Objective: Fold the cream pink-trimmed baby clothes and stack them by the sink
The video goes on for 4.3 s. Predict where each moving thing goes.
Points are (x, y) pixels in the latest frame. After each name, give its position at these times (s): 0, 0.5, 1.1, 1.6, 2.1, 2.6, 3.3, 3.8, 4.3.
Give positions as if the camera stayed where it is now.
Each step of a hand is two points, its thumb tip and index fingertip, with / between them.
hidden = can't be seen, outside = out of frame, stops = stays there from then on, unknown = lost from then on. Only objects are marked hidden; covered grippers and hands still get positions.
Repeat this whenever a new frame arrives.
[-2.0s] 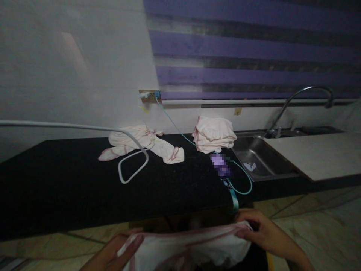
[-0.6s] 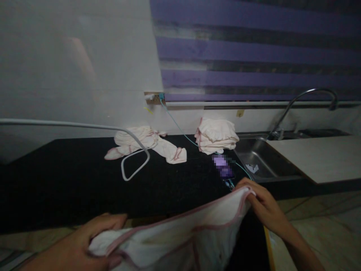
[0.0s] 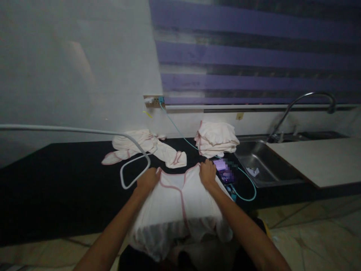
cream pink-trimmed long-sleeved garment: (179, 207) (181, 203) (179, 202) (179, 200) (182, 198) (182, 197) (188, 200) (189, 199) (192, 194)
left hand: (161, 169)/(156, 176) (167, 164)/(166, 160) (168, 171)/(170, 167) (172, 161)/(170, 165) (191, 169)/(187, 160) (193, 165)/(186, 159) (197, 163)/(187, 156) stops
right hand: (202, 165)/(201, 166) (200, 163)/(200, 157) (192, 166)/(192, 163) (189, 163)/(188, 158) (200, 164)/(197, 160) (246, 235)/(250, 230) (260, 228)/(259, 229) unknown

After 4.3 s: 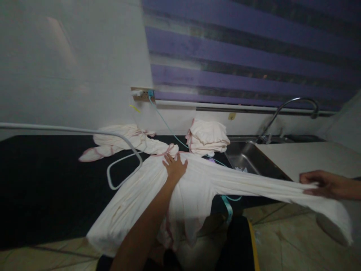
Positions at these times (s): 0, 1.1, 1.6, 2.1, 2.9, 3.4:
cream pink-trimmed long-sleeved garment: (179, 196) (178, 192) (178, 193) (179, 193) (173, 193) (172, 194)
left hand: (186, 161)/(177, 153) (183, 153)/(171, 146) (183, 154)/(171, 147) (183, 154)/(172, 148) (152, 183)/(151, 183) (103, 240)/(115, 238)

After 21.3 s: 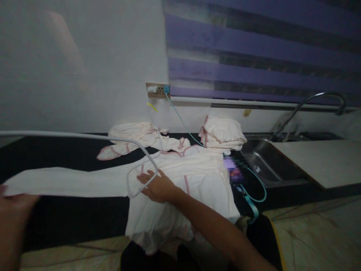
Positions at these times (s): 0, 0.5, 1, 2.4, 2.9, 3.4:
right hand: (140, 191)/(137, 180) (142, 181)/(140, 168) (203, 139)/(195, 140) (158, 135)/(155, 126) (195, 169)/(196, 164) (198, 158)/(202, 152)

